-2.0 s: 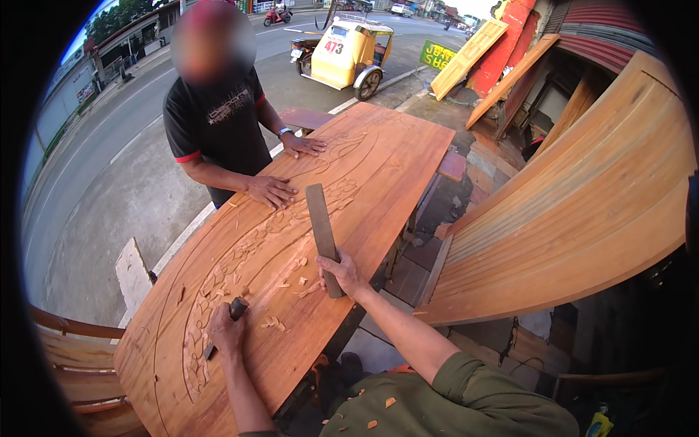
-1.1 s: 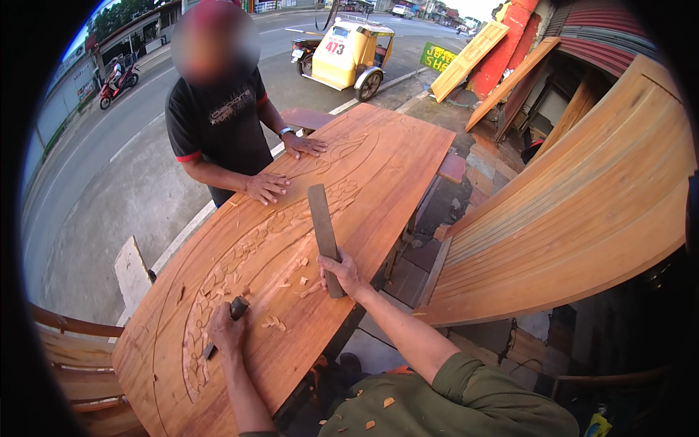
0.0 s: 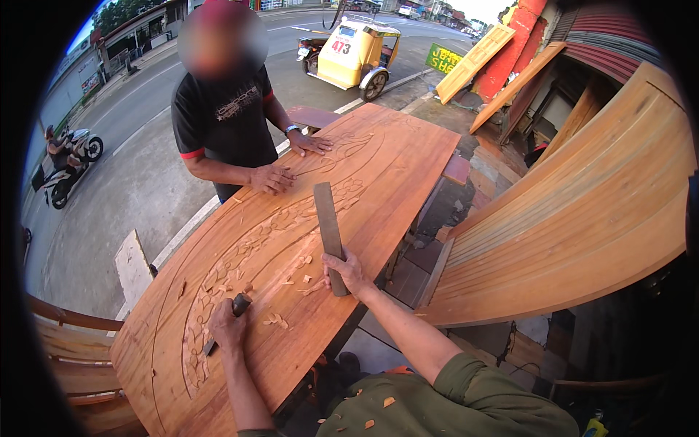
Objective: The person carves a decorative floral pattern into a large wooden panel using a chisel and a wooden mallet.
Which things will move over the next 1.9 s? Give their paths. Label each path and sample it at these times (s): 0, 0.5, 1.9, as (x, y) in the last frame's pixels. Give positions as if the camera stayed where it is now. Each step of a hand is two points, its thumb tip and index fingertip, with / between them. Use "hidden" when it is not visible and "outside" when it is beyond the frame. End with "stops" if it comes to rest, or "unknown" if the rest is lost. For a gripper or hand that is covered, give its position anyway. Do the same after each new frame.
wooden block mallet: (331, 239) (331, 238) (309, 245)
right hand: (324, 254)/(327, 257) (324, 254)/(327, 257) (304, 269)/(318, 259)

